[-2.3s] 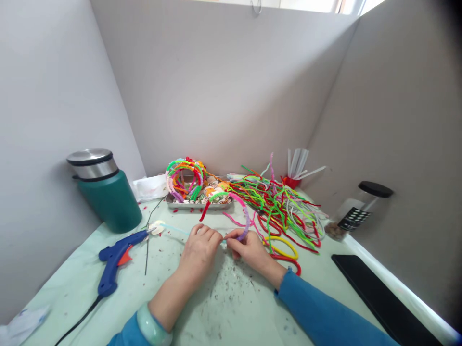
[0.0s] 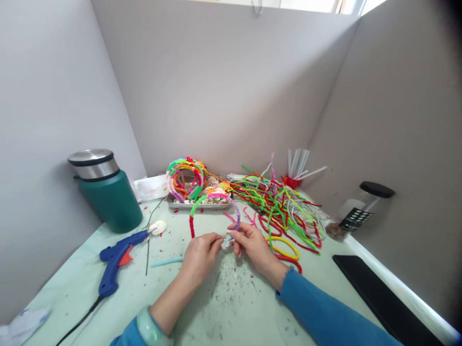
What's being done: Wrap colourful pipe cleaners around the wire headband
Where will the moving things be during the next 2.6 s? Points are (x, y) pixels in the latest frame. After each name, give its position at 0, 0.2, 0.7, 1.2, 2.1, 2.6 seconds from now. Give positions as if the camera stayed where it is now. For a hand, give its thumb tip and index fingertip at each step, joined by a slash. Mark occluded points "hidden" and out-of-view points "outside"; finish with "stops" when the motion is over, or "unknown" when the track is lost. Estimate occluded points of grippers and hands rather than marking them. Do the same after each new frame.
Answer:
headband wrapped in colourful pipe cleaners: (219, 192) (222, 190) (226, 196) (226, 190) (230, 199) (233, 187)
light blue pipe cleaner: (178, 259) (180, 258) (179, 257) (178, 258) (218, 248) (179, 260)
left hand: (221, 240)/(225, 246) (222, 237)/(227, 241) (223, 242)/(226, 245) (222, 237)/(224, 239) (225, 233)/(227, 246) (226, 231)/(224, 248)

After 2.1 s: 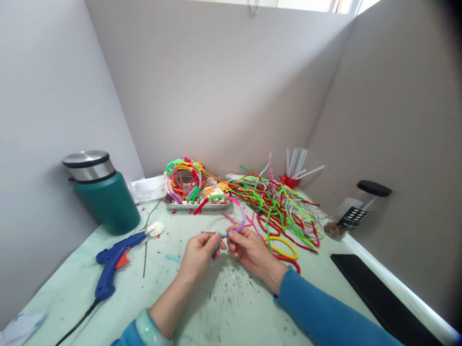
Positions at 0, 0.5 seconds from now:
headband wrapped in colourful pipe cleaners: (227, 199) (230, 188)
light blue pipe cleaner: (215, 249) (176, 262)

